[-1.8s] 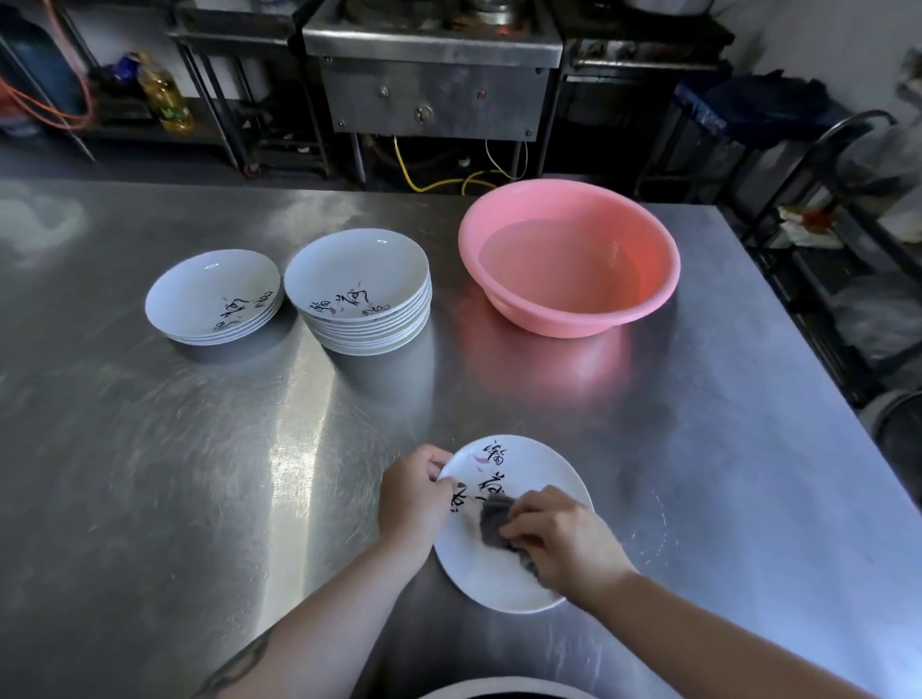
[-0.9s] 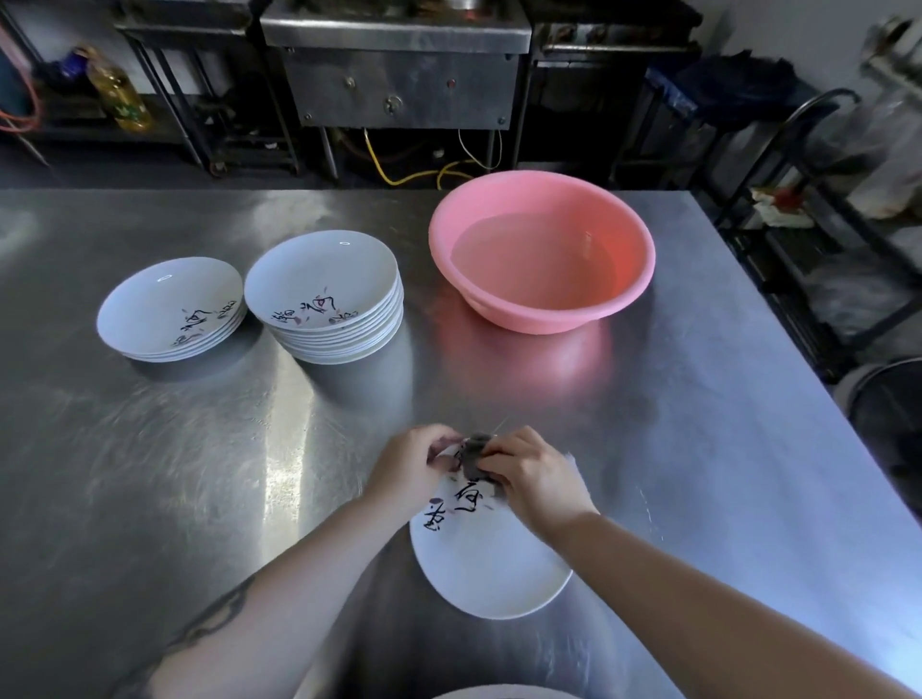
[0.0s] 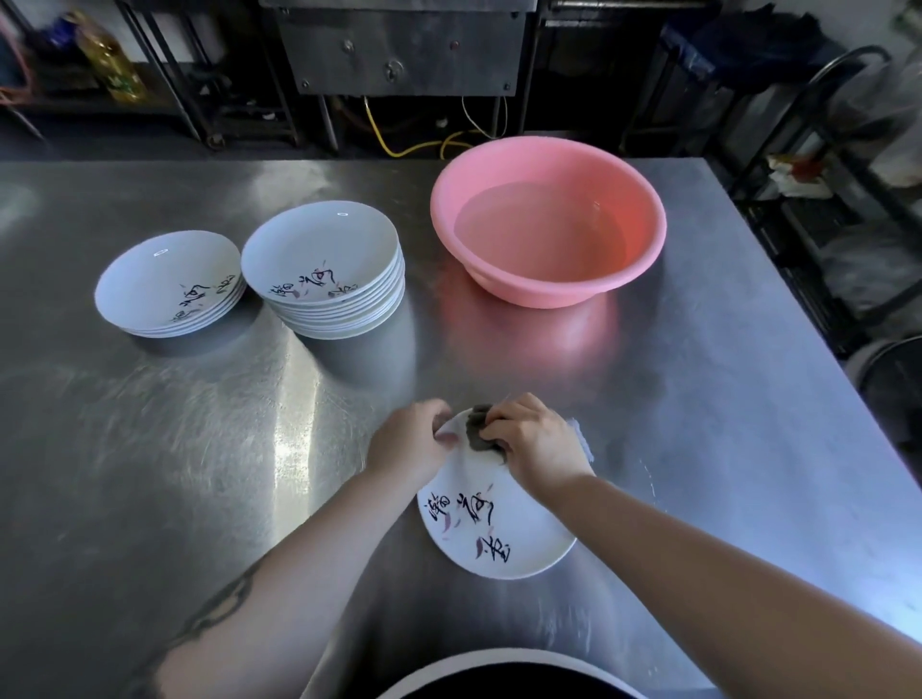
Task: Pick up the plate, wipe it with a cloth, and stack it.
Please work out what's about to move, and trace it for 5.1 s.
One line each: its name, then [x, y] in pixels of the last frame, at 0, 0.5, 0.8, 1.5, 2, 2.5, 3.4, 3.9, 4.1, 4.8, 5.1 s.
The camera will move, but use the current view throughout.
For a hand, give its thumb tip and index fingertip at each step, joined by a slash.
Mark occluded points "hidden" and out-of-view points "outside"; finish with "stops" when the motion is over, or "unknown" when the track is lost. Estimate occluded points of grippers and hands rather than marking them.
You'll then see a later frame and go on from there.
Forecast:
white plate with calligraphy: [498, 491] [505, 497] [503, 481] [505, 465] [511, 465] [510, 449] [494, 454] [480, 397] [488, 410] [494, 419] [453, 319]
gray cloth: [484, 431] [475, 435] [524, 430] [514, 502] [526, 505] [596, 436] [624, 378] [506, 380] [505, 355] [491, 289] [582, 307]
left hand: [455, 433]/[452, 416] [461, 432]/[460, 425] [436, 436]/[438, 431] [428, 480]/[424, 459] [468, 530]/[476, 490] [494, 456]/[488, 412] [461, 445]/[430, 356] [452, 373]/[410, 300] [474, 392]/[430, 302] [479, 395]/[467, 265] [415, 300]/[340, 226]
right hand: [511, 451]/[485, 444] [497, 459]/[478, 453] [541, 441]/[514, 431] [530, 506]/[512, 505] [523, 571]/[518, 514] [547, 457]/[562, 441] [594, 338]/[605, 323] [524, 386]/[504, 360] [520, 366]/[499, 339] [517, 286]/[483, 262] [588, 285]/[574, 256]

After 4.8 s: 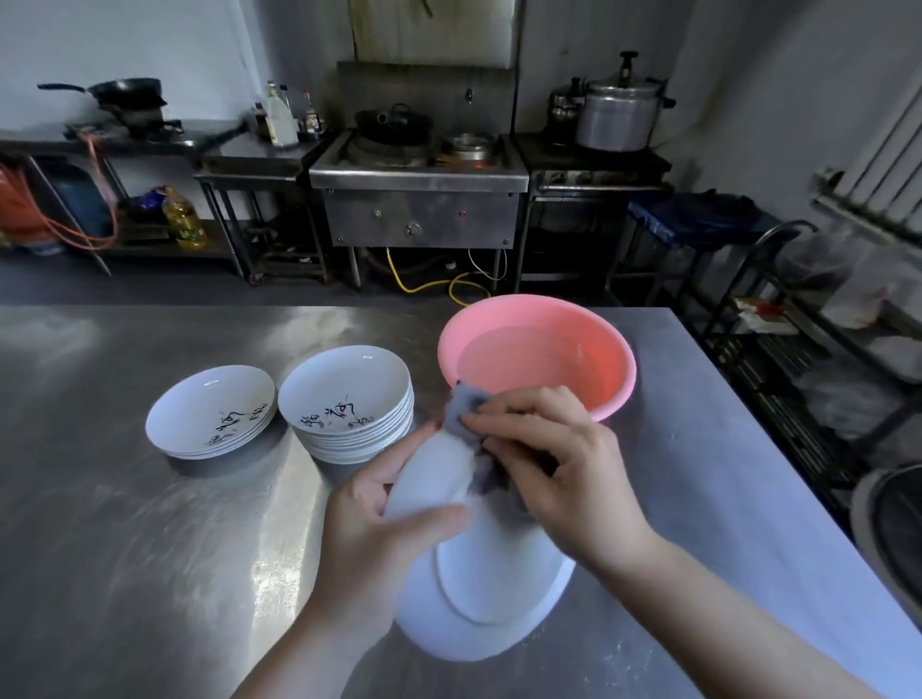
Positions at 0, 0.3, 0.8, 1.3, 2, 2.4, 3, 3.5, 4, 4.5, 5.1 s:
white plate with calligraphy: [480, 540] [451, 456] [467, 419] [490, 467] [460, 538] [479, 510] [489, 517] [469, 470] [476, 482] [464, 500] [451, 478]
gray cloth: [478, 435] [552, 447] [490, 480] [575, 434] [537, 486] [578, 473] [510, 426] [542, 429] [566, 451] [544, 500] [526, 509]
left hand: [468, 519]/[460, 419] [423, 442]/[370, 384] [442, 416]/[385, 378] [474, 462]/[441, 387] [468, 518]/[478, 459] [442, 570]/[444, 425] [474, 522]/[458, 418] [446, 482]/[421, 394] [451, 510]/[452, 427] [443, 508]/[490, 467] [455, 481]/[405, 446]
right hand: [498, 433]/[473, 416] [557, 429]/[542, 409] [497, 488]/[486, 470] [568, 408]/[560, 389] [504, 443]/[490, 439] [545, 423]/[535, 422] [509, 425]/[490, 410] [544, 406]/[535, 384] [547, 412]/[546, 377] [515, 456]/[506, 461] [529, 478]/[515, 485]

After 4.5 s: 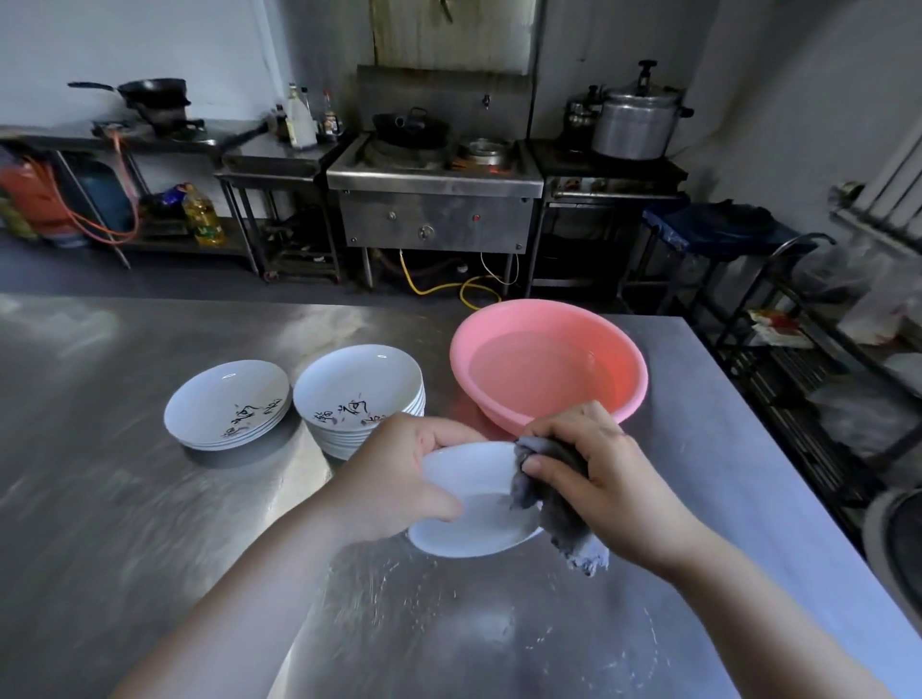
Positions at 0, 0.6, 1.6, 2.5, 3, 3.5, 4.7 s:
white plate with calligraphy: [477, 499] [470, 477] [321, 391] [346, 386] [354, 384] stops
white plate with calligraphy: [226, 402] [226, 402] [226, 402] [226, 402] [226, 402] [226, 402] [221, 444]
gray cloth: [555, 502] [537, 511] [433, 446] [414, 459] [397, 468] [283, 469] [342, 503]
left hand: [455, 506]/[502, 468] [468, 479]/[419, 444] [301, 432]/[247, 365] [346, 421]/[300, 359] [351, 426]/[306, 369] [214, 433]/[186, 444] [170, 490]/[141, 449]
right hand: [527, 458]/[519, 462] [540, 480]/[526, 487] [428, 405]/[425, 390] [411, 429]/[408, 412] [393, 435]/[390, 419] [278, 445]/[270, 428] [337, 465]/[332, 449]

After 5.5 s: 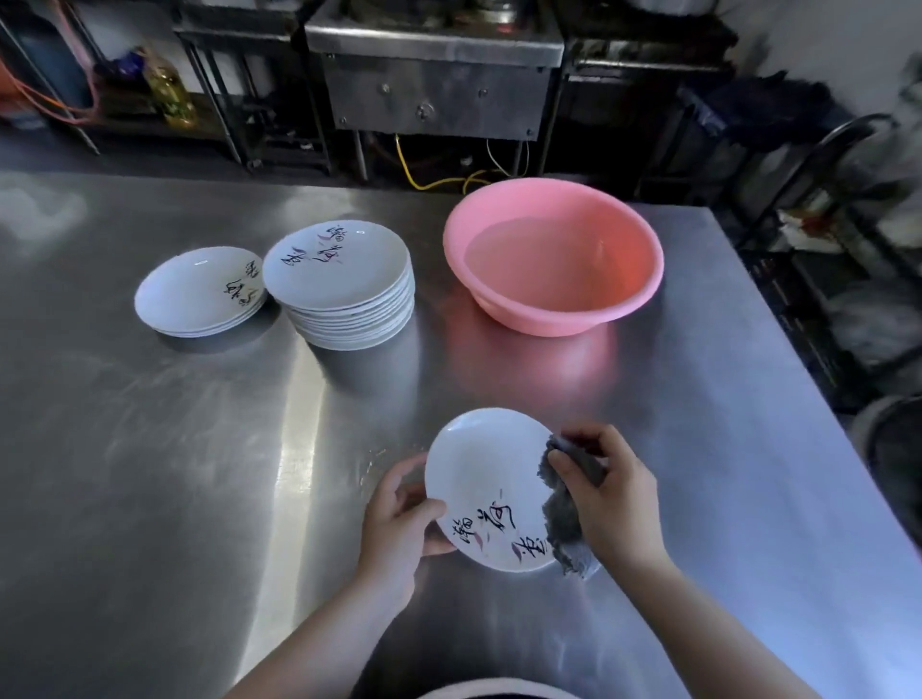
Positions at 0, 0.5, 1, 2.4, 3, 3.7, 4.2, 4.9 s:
white plate with calligraphy: [498, 489] [514, 503] [520, 503] [531, 513] [532, 508] [532, 506] [524, 496] [532, 488]
gray cloth: [568, 506] [519, 477] [499, 468] [520, 447] [526, 443] [520, 441] [539, 518] [555, 518]
left hand: [441, 511]/[435, 460] [454, 463]/[442, 434] [454, 462]/[455, 447] [462, 487]/[456, 467] [484, 455]/[485, 424] [473, 450]/[476, 445] [447, 468]/[455, 459] [489, 552]/[494, 509]
right hand: [551, 455]/[563, 443] [529, 487]/[512, 479] [507, 493]/[499, 482] [514, 446]/[526, 439] [525, 446]/[534, 444] [524, 450]/[530, 445] [535, 539]/[543, 532] [549, 519]/[549, 513]

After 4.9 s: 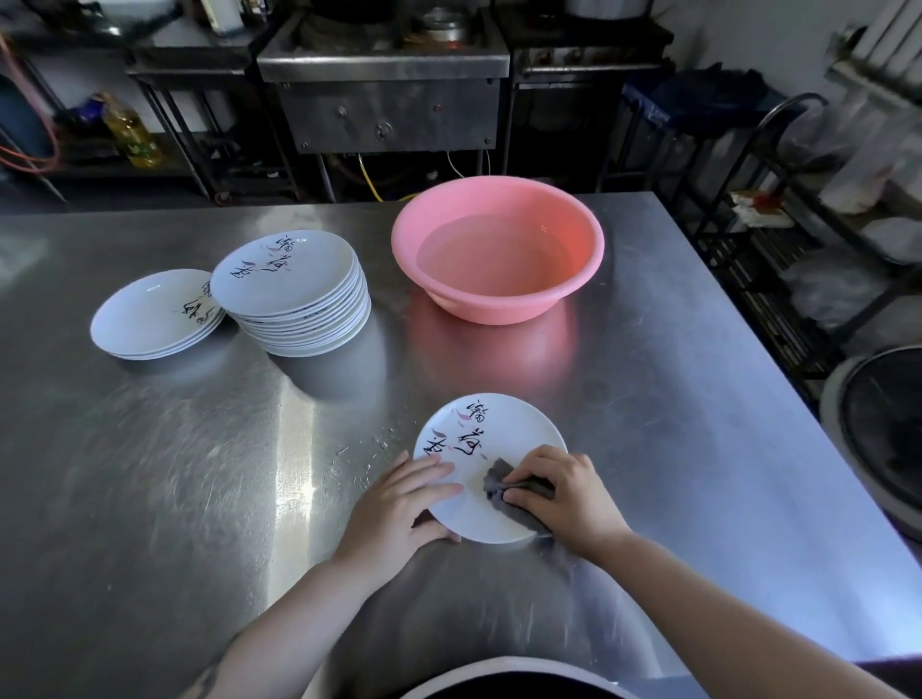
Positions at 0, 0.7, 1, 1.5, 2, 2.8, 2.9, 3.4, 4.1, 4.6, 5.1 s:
white plate with calligraphy: [490, 467] [475, 426] [460, 434] [467, 423] [469, 358] [540, 296] [538, 316] [499, 211] [484, 190] [522, 244] [493, 242]
gray cloth: [513, 493] [523, 381] [525, 376] [531, 353] [525, 301] [533, 128] [480, 204] [493, 197] [606, 185] [539, 93] [538, 105]
left hand: [453, 535]/[457, 492] [455, 440]/[446, 391] [439, 454]/[429, 406] [441, 414]/[413, 366] [445, 336]/[403, 283] [532, 283]/[526, 129] [559, 280]/[539, 154] [460, 163]/[379, 96] [409, 145]/[354, 104] [520, 221]/[477, 78] [480, 209]/[415, 81]
right hand: [507, 494]/[507, 489] [509, 373]/[511, 375] [512, 347]/[512, 347] [522, 349]/[518, 337] [519, 322]/[512, 301] [546, 126]/[523, 113] [495, 184]/[469, 186] [498, 202]/[479, 176] [608, 189]/[612, 146] [541, 88]/[526, 53] [561, 86]/[544, 53]

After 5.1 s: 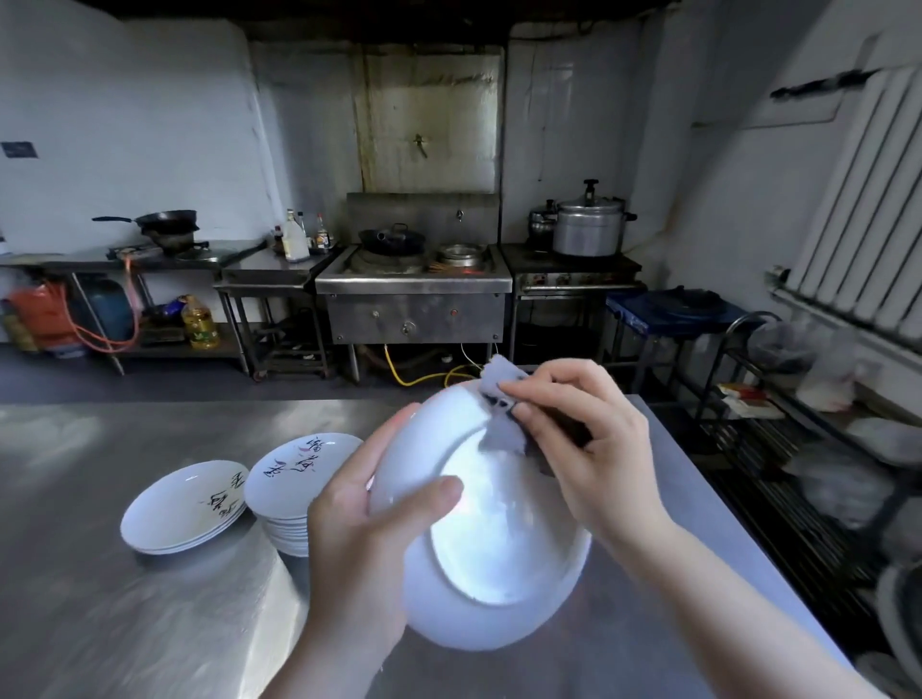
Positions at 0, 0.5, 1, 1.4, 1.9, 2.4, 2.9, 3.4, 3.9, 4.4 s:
white plate with calligraphy: [480, 515] [462, 479] [487, 570] [477, 523] [460, 463] [438, 525] [320, 549] [286, 494] [276, 504] [245, 463]
gray cloth: [511, 411] [451, 482] [465, 461] [523, 423] [460, 501] [529, 464] [401, 518] [346, 522] [305, 553] [322, 469]
left hand: [470, 494]/[431, 402] [423, 458]/[398, 405] [486, 526]/[486, 452] [470, 502]/[440, 411] [423, 452]/[398, 424] [405, 515]/[383, 446] [308, 556]/[336, 492] [249, 540]/[236, 452] [264, 528]/[258, 480] [238, 510]/[218, 457]
right hand: [526, 399]/[513, 383] [452, 488]/[435, 466] [480, 446]/[457, 436] [535, 415]/[522, 399] [467, 521]/[455, 498] [526, 460]/[521, 437] [385, 506]/[381, 502] [338, 500]/[349, 504] [296, 532]/[309, 532] [320, 461]/[314, 454]

